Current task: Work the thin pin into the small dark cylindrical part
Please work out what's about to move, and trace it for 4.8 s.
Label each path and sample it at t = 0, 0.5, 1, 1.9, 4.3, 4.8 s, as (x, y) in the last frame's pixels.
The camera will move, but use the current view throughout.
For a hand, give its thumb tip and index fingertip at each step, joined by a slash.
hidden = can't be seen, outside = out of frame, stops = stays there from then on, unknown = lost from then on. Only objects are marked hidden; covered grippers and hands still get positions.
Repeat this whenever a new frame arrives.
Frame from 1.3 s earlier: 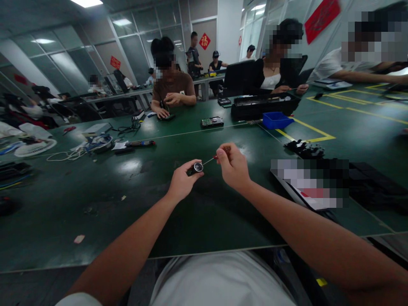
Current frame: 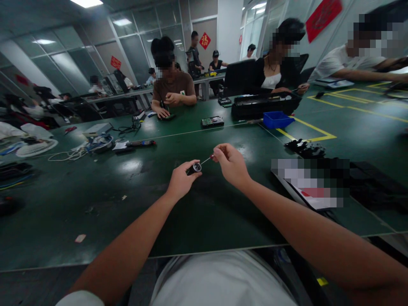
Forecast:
left hand: (200, 173)/(200, 161) (200, 172)/(201, 160) (201, 174)/(203, 161) (202, 174)/(201, 170) unknown

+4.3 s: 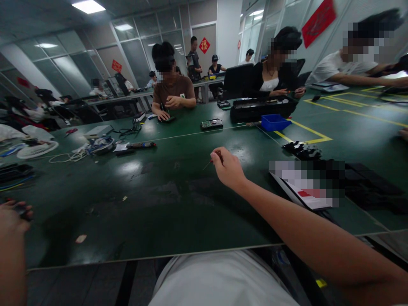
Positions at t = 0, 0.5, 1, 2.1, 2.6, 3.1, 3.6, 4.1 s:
small dark cylindrical part: hidden hidden (75, 190) (199, 169) (198, 168) stops
right hand: (212, 154)/(211, 157) (212, 154)/(211, 157) (211, 154)/(211, 157) (222, 145)/(220, 151) (220, 146)/(219, 151) (217, 148)/(219, 153) (215, 152)/(215, 157) (216, 151)/(212, 154)

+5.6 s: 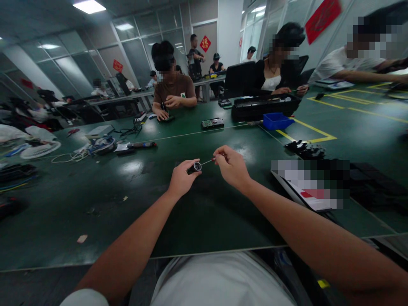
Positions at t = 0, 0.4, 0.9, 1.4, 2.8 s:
right hand: (216, 152)/(213, 157) (218, 151)/(213, 153) (220, 145)/(219, 150) stops

